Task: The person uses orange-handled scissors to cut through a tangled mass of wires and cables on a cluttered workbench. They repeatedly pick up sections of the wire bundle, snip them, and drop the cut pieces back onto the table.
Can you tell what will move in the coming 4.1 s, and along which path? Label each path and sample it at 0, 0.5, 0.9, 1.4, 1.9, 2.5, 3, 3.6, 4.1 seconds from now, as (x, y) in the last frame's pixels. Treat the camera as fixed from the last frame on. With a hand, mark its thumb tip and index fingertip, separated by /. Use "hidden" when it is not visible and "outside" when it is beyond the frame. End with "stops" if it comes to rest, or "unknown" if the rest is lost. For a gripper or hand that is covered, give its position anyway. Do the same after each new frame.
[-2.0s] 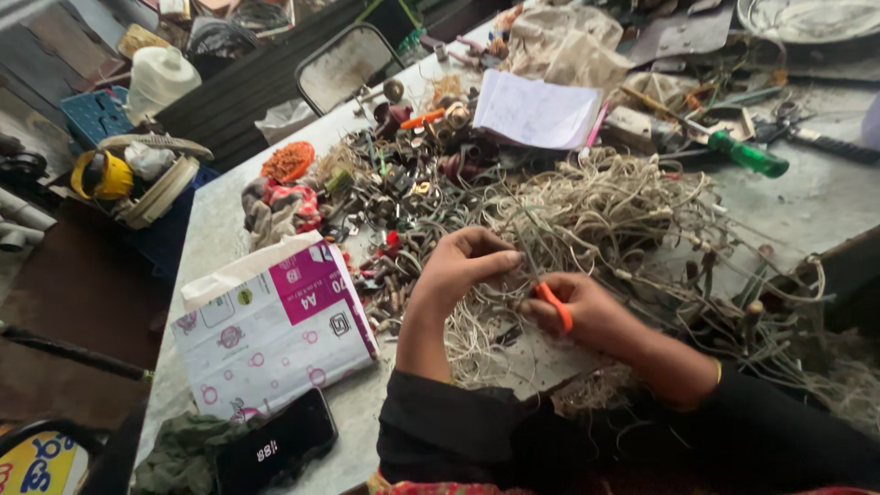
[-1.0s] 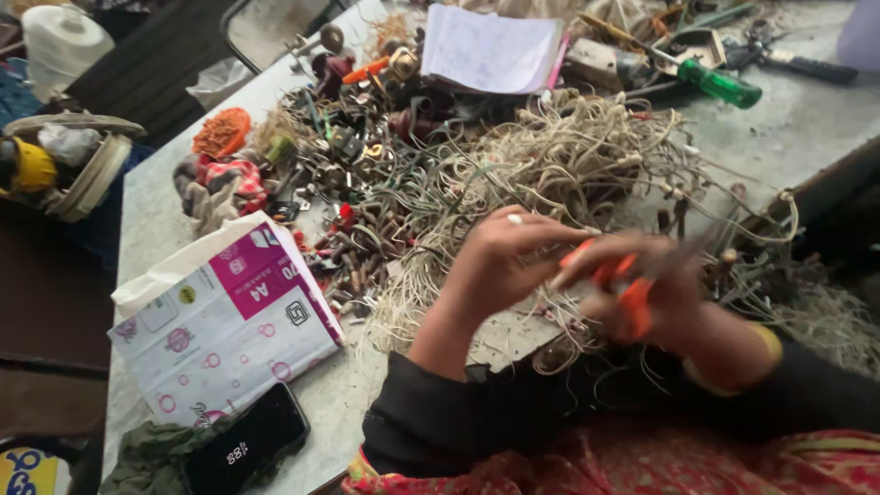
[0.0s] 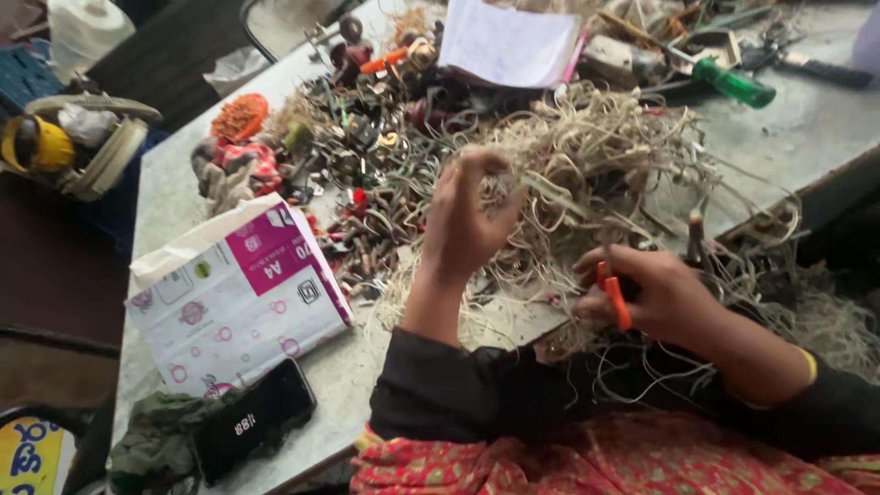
orange-handled scissors: (612, 282) (636, 200) (629, 195) (523, 154) (407, 220) (411, 223) (413, 226) (423, 199) (440, 189)
grey-green cable piece: hidden hidden hidden (416, 193) (374, 180) (380, 184) (394, 182) (405, 175) (447, 145)
left hand: (524, 185)/(503, 162) (570, 270)/(560, 247) (563, 304)/(580, 286) (368, 158)/(363, 149) (343, 168)/(342, 152) (344, 167)/(340, 149) (359, 168)/(354, 150) (361, 168)/(355, 156) (326, 171)/(318, 165)
right hand: (583, 310)/(583, 266) (600, 222)/(593, 206) (603, 213)/(589, 200) (499, 187)/(488, 179) (392, 241)/(392, 238) (396, 238)/(407, 245) (398, 251)/(408, 248) (406, 242)/(413, 185) (415, 235)/(409, 164)

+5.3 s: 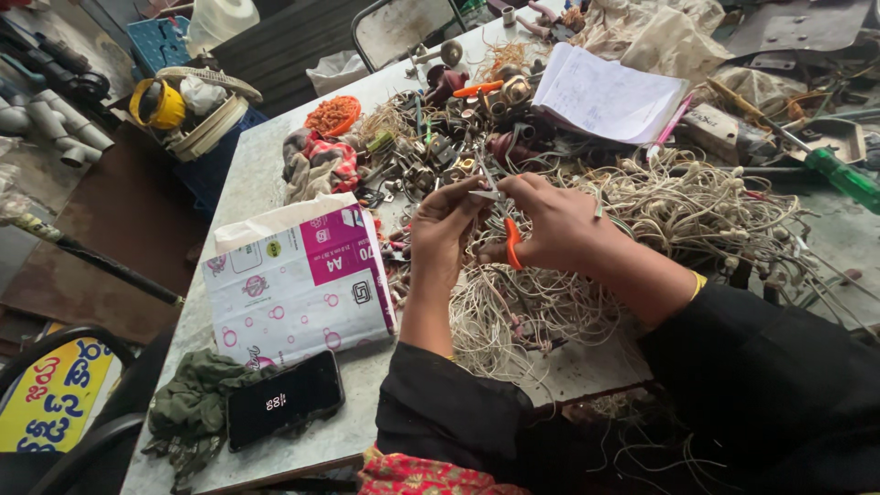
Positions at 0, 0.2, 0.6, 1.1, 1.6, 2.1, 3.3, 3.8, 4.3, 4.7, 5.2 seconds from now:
orange-handled scissors: (506, 221) (506, 222) (506, 224) (504, 222) (507, 217) (507, 217) (522, 197) (524, 195) (523, 195) (510, 242) (494, 240)
grey-green cable piece: (502, 197) (505, 198) (506, 198) (498, 200) (494, 201) (498, 195) (505, 201) (507, 203) (504, 199) (477, 204) (483, 198)
left hand: (472, 197)/(475, 180) (472, 198)/(475, 182) (471, 198)/(469, 183) (467, 194)/(463, 182) (460, 189)/(456, 169) (485, 194)/(480, 187) (486, 213)/(485, 201) (488, 210)/(491, 197) (474, 199)/(480, 185) (446, 190)/(443, 174) (454, 190)/(452, 176)
right hand: (486, 266)/(503, 187) (485, 267)/(501, 188) (484, 266)/(500, 187) (485, 252)/(517, 216) (484, 250)/(514, 218) (489, 240)/(504, 197) (508, 207)/(515, 192) (506, 206)/(521, 194) (505, 203)/(519, 194) (480, 267)/(497, 238) (470, 268)/(496, 261)

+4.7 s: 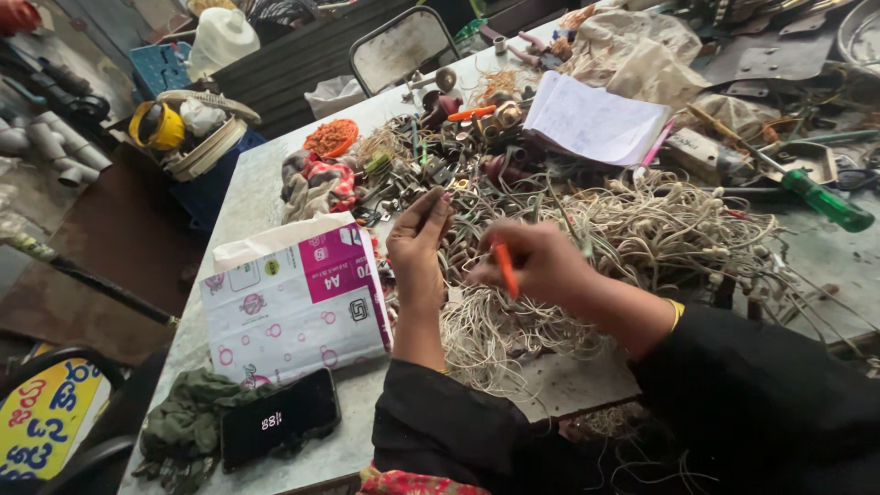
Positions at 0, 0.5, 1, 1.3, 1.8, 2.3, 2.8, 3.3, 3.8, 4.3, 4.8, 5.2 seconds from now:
orange-handled scissors: (502, 256) (487, 255) (493, 249) (497, 245) (580, 154) (551, 164) (497, 246) stops
grey-green cable piece: (470, 220) (476, 214) (493, 207) (496, 206) hidden hidden hidden hidden hidden hidden hidden hidden
grey-green cable strands: hidden hidden hidden hidden hidden (479, 215) (463, 218) (470, 214) (468, 203) (502, 158) (466, 145) (496, 163)
left hand: (441, 207)/(438, 191) (448, 206)/(446, 193) (457, 209)/(458, 196) (457, 208)/(459, 195) (480, 225)/(476, 205) (467, 221)/(462, 202) (440, 207)/(440, 183) (444, 203)/(443, 193) (431, 202)/(426, 185) (462, 206)/(458, 189) (436, 204)/(427, 191) (448, 204)/(442, 189)
right hand: (473, 280)/(490, 252) (464, 281)/(489, 275) (468, 271)/(481, 264) (473, 264)/(490, 265) (606, 137)/(543, 161) (569, 152)/(511, 173) (477, 275)/(476, 252) (475, 277)/(469, 260) (473, 283)/(472, 271) (473, 266)/(473, 261) (474, 283)/(477, 272) (476, 278)/(473, 263)

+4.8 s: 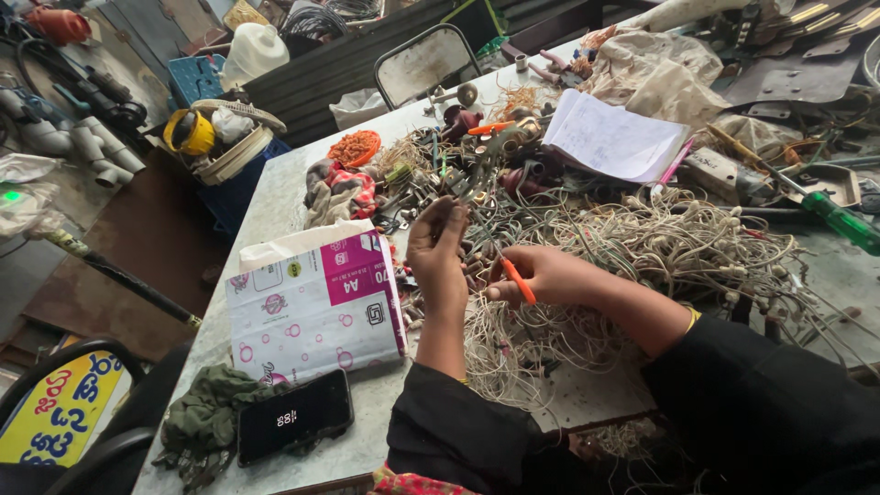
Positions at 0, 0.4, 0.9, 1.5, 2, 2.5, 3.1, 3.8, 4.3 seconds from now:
orange-handled scissors: (509, 267) (512, 261) (519, 258) (519, 255) (524, 259) (521, 257) (588, 172) (518, 230) (514, 222)
grey-green cable strands: (488, 158) (516, 177) (537, 179) (532, 177) (546, 185) (529, 186) (514, 228) (508, 220) (535, 227)
left hand: (456, 214)/(448, 201) (468, 214)/(463, 200) (491, 223)/(489, 209) (488, 224)/(486, 209) (498, 229)/(499, 213) (494, 226)/(494, 215) (498, 231)/(495, 216) (523, 233)/(517, 217) (495, 230)/(499, 216)
right hand: (491, 293)/(493, 282) (492, 287)/(490, 274) (501, 278)/(491, 259) (498, 280)/(503, 276) (503, 274)/(496, 267) (498, 270)/(506, 276) (568, 174)/(551, 167) (520, 263)/(522, 211) (516, 254)/(523, 206)

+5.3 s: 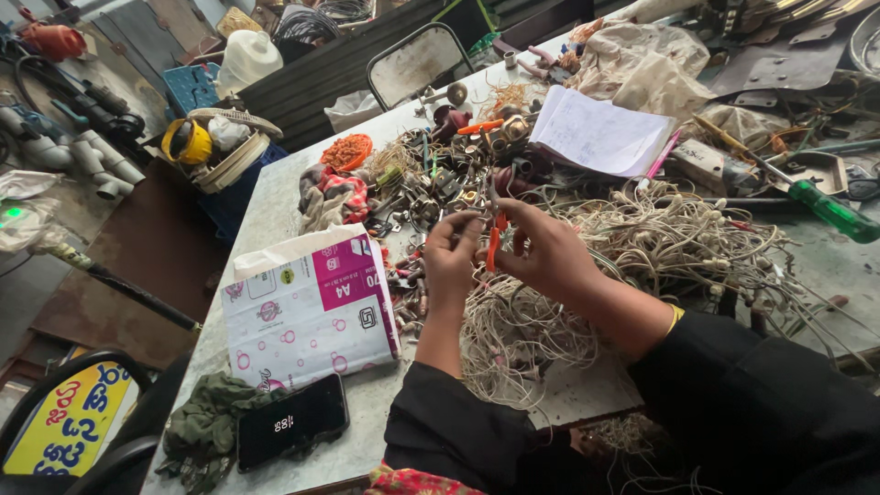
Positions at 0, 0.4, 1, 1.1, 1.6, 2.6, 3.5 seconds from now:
orange-handled scissors: (495, 224) (490, 240) (496, 253) (496, 253) (490, 245) (484, 289) (489, 236)
grey-green cable strands: (500, 213) (579, 247) (588, 255) (587, 255) (579, 251) (516, 233) (475, 220)
left hand: (475, 222)/(477, 217) (445, 223)/(441, 203) (519, 252)/(519, 249) (500, 238)/(505, 235) (422, 221)/(427, 211) (494, 249)/(508, 228) (461, 219)/(466, 217)
right hand: (496, 258)/(494, 204) (490, 270)/(483, 214) (483, 279)/(484, 219) (487, 276)/(484, 217) (490, 270)/(483, 215) (475, 312)/(470, 254) (485, 263)/(484, 209)

